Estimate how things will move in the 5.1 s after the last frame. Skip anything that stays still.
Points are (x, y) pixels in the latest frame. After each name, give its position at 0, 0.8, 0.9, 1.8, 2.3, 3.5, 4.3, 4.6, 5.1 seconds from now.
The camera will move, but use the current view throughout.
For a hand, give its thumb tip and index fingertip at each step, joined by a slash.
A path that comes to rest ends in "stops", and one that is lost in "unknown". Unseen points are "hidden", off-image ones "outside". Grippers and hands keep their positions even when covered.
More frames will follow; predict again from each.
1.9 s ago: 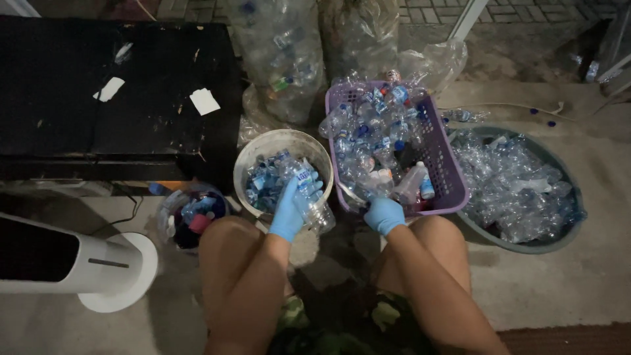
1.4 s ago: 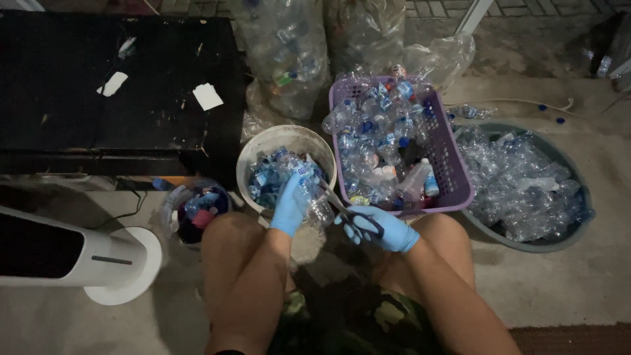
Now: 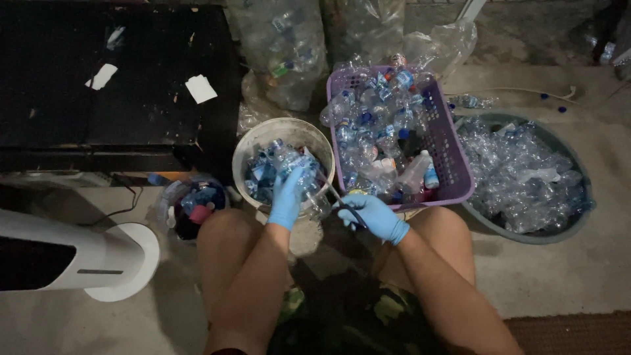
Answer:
clear plastic bottle: (302, 183) (301, 183) (300, 182) (329, 170) (327, 172) (327, 181) stops
dark-handled scissors: (342, 202) (357, 193) (357, 193) hidden hidden hidden hidden hidden hidden
blue and white bottle label: (295, 168) (292, 169) (293, 168) (328, 171) (325, 171) (321, 172) stops
left hand: (301, 166)/(294, 162) (305, 167)/(295, 161) (307, 167)/(295, 160) (334, 184)/(314, 175) (325, 182)/(321, 182) (311, 173)/(308, 171) (304, 169)/(300, 166) (318, 173)/(310, 165) (308, 171)/(307, 168)
right hand: (340, 214)/(341, 205) (370, 201)/(374, 201) (369, 202)/(374, 202) (327, 209)/(348, 163) (328, 211)/(346, 166) (336, 205)/(341, 164) stops

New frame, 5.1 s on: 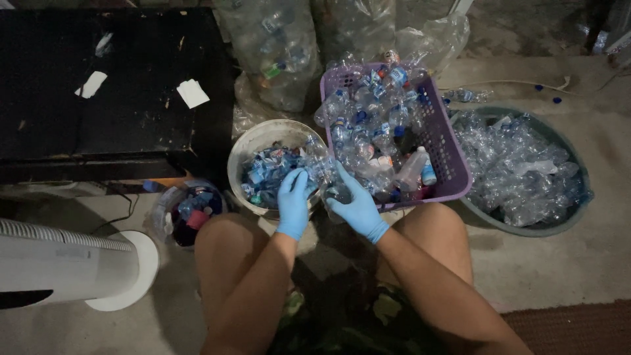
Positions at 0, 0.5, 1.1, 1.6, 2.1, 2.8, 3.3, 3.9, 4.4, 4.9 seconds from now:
left hand: (304, 171)/(303, 168) (307, 174)/(303, 169) (310, 174)/(302, 167) (311, 176)/(306, 168) (307, 175)/(304, 168) (313, 176)/(309, 171) (311, 177)/(311, 170) (310, 176)/(308, 167) (313, 175)/(313, 170) (318, 178)/(310, 167)

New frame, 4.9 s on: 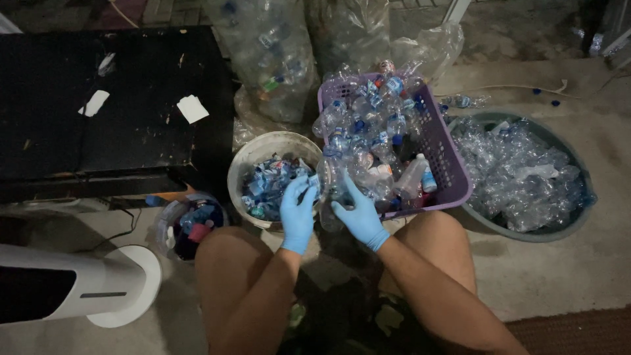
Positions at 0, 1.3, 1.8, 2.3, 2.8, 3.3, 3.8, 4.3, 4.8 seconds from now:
clear plastic bottle: (332, 189) (337, 187) (323, 216) (322, 212) (316, 192) (322, 174) (317, 177) stops
blue and white bottle label: (312, 182) (275, 181) hidden hidden hidden hidden hidden hidden hidden
left hand: (318, 189)/(310, 177) (283, 183)/(280, 181) (292, 171)/(313, 162) (298, 169)/(313, 161) (324, 157)/(316, 159) (333, 146)/(321, 147) (310, 133)/(320, 131) (317, 151)/(315, 154) (316, 157)/(310, 158)
right hand: (333, 207)/(344, 175) (336, 202)/(348, 174) (333, 208)/(315, 204) (351, 214)/(302, 219) (304, 207)/(308, 199) (317, 189)/(326, 179) (320, 178)/(312, 191) (310, 186)/(318, 186) (316, 191)/(321, 193)

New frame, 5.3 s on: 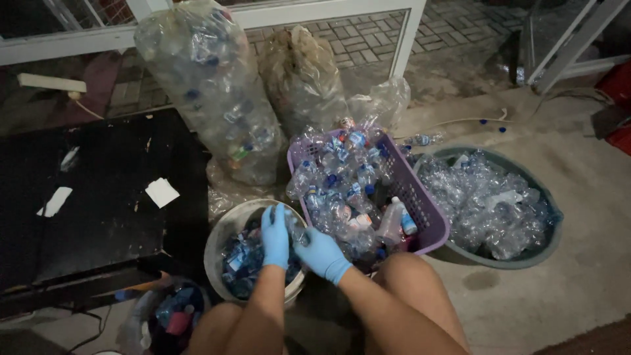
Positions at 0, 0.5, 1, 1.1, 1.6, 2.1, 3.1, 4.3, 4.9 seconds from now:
clear plastic bottle: (297, 232) (364, 195) (449, 207) (471, 206) (520, 225) (519, 221) hidden hidden hidden
clear Aqua bottle with blue label: hidden hidden hidden hidden hidden hidden (368, 202) (320, 224) (313, 233)
blue bottle cap: (370, 189) hidden hidden hidden hidden hidden hidden (329, 200) (293, 188)
left hand: (283, 202)/(273, 205) (328, 237)/(301, 223) (322, 239)/(307, 238) (320, 240)/(306, 242) (311, 256)/(318, 242) (319, 251)/(319, 246) (326, 242)/(311, 241) (333, 254)/(312, 216) (273, 217)/(277, 198)
right hand: (298, 244)/(306, 237) (360, 204)/(362, 196) (461, 195)/(452, 191) (476, 198)/(472, 190) (513, 218)/(521, 224) (511, 214)/(527, 221) (371, 187)/(375, 194) (325, 212)/(328, 183) (308, 238)/(307, 223)

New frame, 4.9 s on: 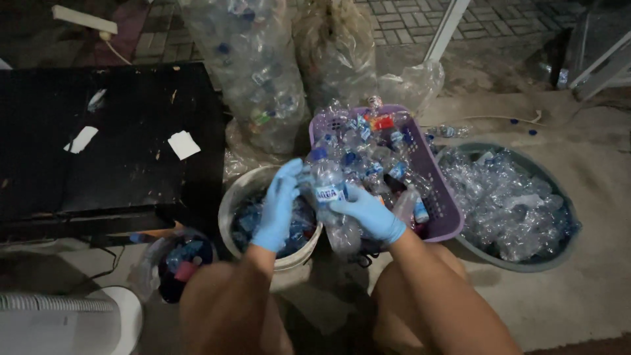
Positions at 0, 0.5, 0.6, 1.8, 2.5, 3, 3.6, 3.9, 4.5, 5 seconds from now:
clear Aqua bottle with blue label: (332, 202) (324, 223) (322, 223) (306, 210) (314, 212) (317, 198) (330, 191) (324, 190) (317, 186) (324, 201)
blue bottle cap: (318, 155) (300, 176) (301, 175) (281, 168) (285, 170) (285, 177) (214, 198) (186, 228) hidden hidden
left hand: (295, 181)/(300, 164) (287, 171)/(308, 172) (292, 172)/(310, 173) (273, 163)/(285, 165) (274, 167)/(289, 169) (271, 169)/(280, 164) (202, 188)/(206, 186) (175, 213)/(176, 215) (174, 240)/(160, 249) (277, 221)/(282, 209)
right hand: (327, 205)/(327, 192) (322, 224)/(317, 216) (318, 228)/(316, 218) (309, 230)/(311, 212) (319, 220)/(318, 214) (322, 222)/(334, 196) (317, 203)/(332, 191) (310, 201)/(323, 191) (306, 203)/(317, 192) (318, 212)/(327, 197)

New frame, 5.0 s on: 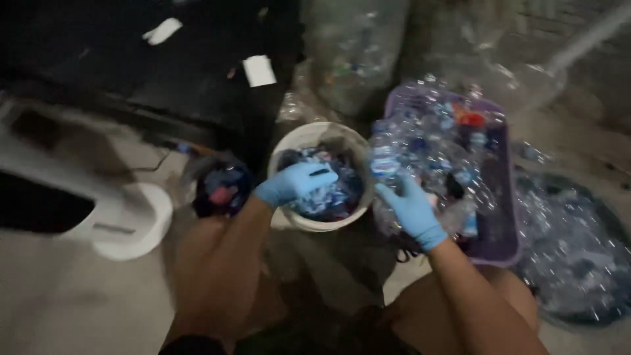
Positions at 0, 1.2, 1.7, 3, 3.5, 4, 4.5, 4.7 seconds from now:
dark-handled scissors: (404, 249) (400, 230) (439, 204) (427, 207) (425, 214) (409, 216) (416, 215) (415, 215)
clear Aqua bottle with blue label: (385, 176) (389, 158) (394, 155) (396, 164) (387, 156) (390, 162) (391, 159) (388, 157)
left hand: (331, 178)/(339, 168) (402, 151)/(398, 146) (404, 143)/(404, 145) (404, 156)/(402, 157) (401, 156)/(395, 150) (403, 158)/(399, 151) (405, 159)/(398, 151) (403, 160)/(395, 153)
right hand: (375, 185)/(388, 172) (404, 239)/(410, 235) (447, 207)/(432, 201) (422, 213)/(411, 220) (425, 224)/(410, 236) (403, 226)/(395, 231) (408, 226)/(402, 235) (403, 227)/(402, 229)

